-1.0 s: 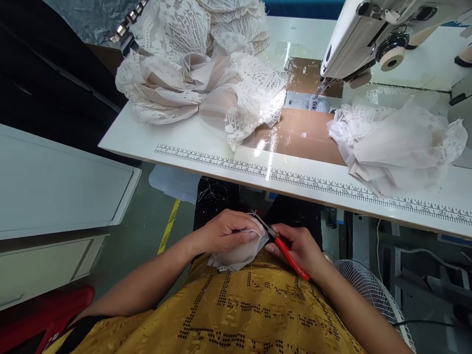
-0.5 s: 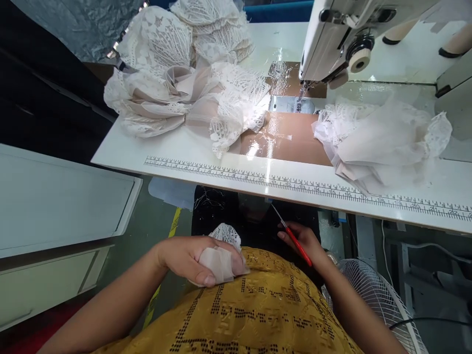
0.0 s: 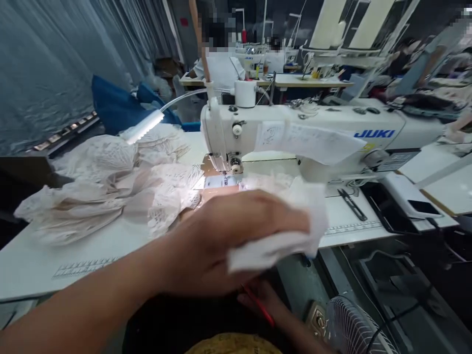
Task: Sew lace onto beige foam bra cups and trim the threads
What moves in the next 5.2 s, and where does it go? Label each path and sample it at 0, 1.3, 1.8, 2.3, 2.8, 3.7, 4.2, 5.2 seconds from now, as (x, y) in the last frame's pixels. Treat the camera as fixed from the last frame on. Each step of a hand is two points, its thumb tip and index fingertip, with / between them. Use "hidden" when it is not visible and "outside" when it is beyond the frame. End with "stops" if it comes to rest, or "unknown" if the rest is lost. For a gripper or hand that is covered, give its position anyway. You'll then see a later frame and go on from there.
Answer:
red-handled scissors: (258, 305) hidden hidden (242, 305) (216, 329) (198, 335) (197, 334) (210, 318)
beige lace bra cup piece: (288, 234) (274, 200) stops
beige lace bra cup piece: hidden hidden (122, 217) (108, 280) (158, 296) (148, 312) (147, 313) (177, 258)
left hand: (277, 255)/(310, 232) (241, 235)/(238, 206) (85, 239)/(99, 229) (122, 245)/(128, 260) (144, 317)/(158, 325) (133, 336)/(145, 347) (133, 335)/outside (174, 296)/(182, 292)

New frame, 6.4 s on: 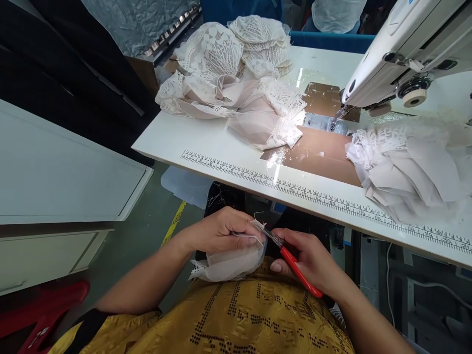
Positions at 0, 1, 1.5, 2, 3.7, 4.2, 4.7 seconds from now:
red-handled scissors: (288, 258) (288, 258) (300, 250) (307, 245) (308, 240) hidden hidden
beige lace bra cup piece: (235, 256) (237, 261) (251, 257) hidden (437, 172) (427, 164) (427, 164)
beige lace bra cup piece: hidden hidden hidden hidden hidden (225, 124) (224, 152)
left hand: (255, 242)/(269, 245) (264, 250)/(274, 255) (243, 296)/(256, 285) unknown
right hand: (270, 266)/(268, 247) (272, 265)/(276, 257) (287, 248)/(291, 250) (296, 245)/(292, 240) (301, 241)/(291, 237) unknown

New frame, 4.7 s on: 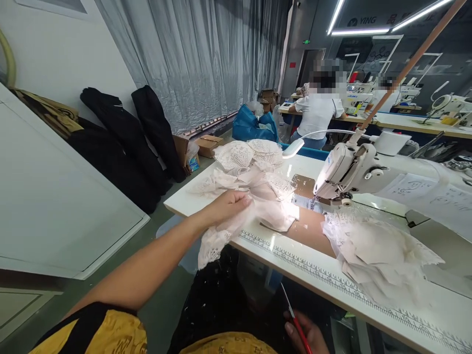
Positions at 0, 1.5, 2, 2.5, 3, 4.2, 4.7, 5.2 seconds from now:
red-handled scissors: hidden (279, 321) (285, 326) (312, 332) (287, 352) (290, 344) (286, 343) (287, 347)
beige lace bra cup piece: (240, 218) (261, 272) (265, 272) (266, 260) (249, 323) (238, 321) (239, 323) (241, 324)
left hand: (251, 199)/(245, 211) (255, 277)/(254, 290) (262, 294)/(266, 303) (254, 264)/(260, 267) (259, 343)/outside (256, 307)/(265, 313) (256, 311)/(266, 317) (257, 314)/(267, 321)

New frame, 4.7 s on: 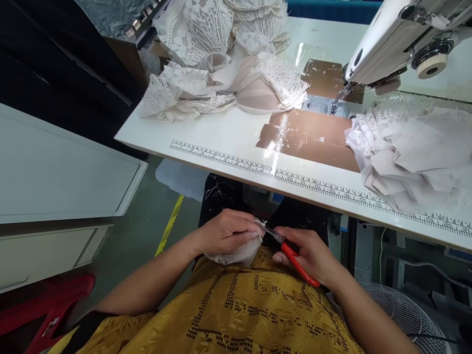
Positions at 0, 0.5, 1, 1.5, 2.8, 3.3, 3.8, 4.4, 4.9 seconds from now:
red-handled scissors: (288, 252) (289, 252) (293, 241) (299, 242) hidden hidden (293, 235) (292, 230) (296, 235)
beige lace bra cup piece: (237, 249) (240, 250) (233, 259) hidden (450, 146) stops
beige lace bra cup piece: hidden hidden hidden hidden hidden (227, 95) (229, 152) (261, 187) (259, 187)
left hand: (256, 236)/(267, 239) (256, 239)/(268, 241) (245, 280)/(267, 234) unknown
right hand: (273, 260)/(274, 248) (273, 253)/(275, 250) (280, 241)/(276, 231) (283, 237)/(285, 231) unknown

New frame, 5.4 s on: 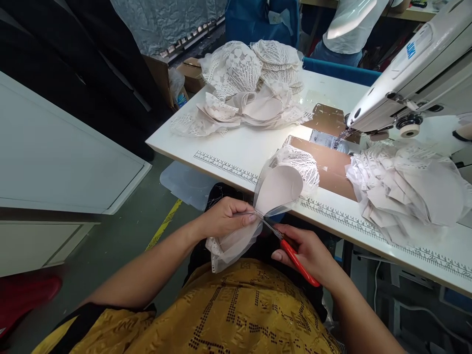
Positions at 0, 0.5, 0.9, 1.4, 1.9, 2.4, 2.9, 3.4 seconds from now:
red-handled scissors: (288, 249) (282, 247) (282, 248) (280, 246) (281, 246) (300, 260) (301, 263) (287, 263)
beige lace bra cup piece: (262, 208) (260, 210) (259, 210) (258, 210) (259, 210) (282, 197) (239, 252) (242, 251)
left hand: (258, 219)/(253, 229) (255, 221)/(244, 232) (255, 222)/(235, 232) (252, 224)/(248, 234) (251, 221)/(248, 231) (271, 220)/(278, 219) (254, 232)/(265, 236) (256, 235)/(267, 238)
right hand: (272, 254)/(267, 233) (267, 253)/(265, 231) (269, 249)/(268, 237) (267, 250)/(267, 231) (267, 248)/(269, 237) (284, 260)/(283, 245) (283, 264)/(280, 250) (270, 265)/(271, 248)

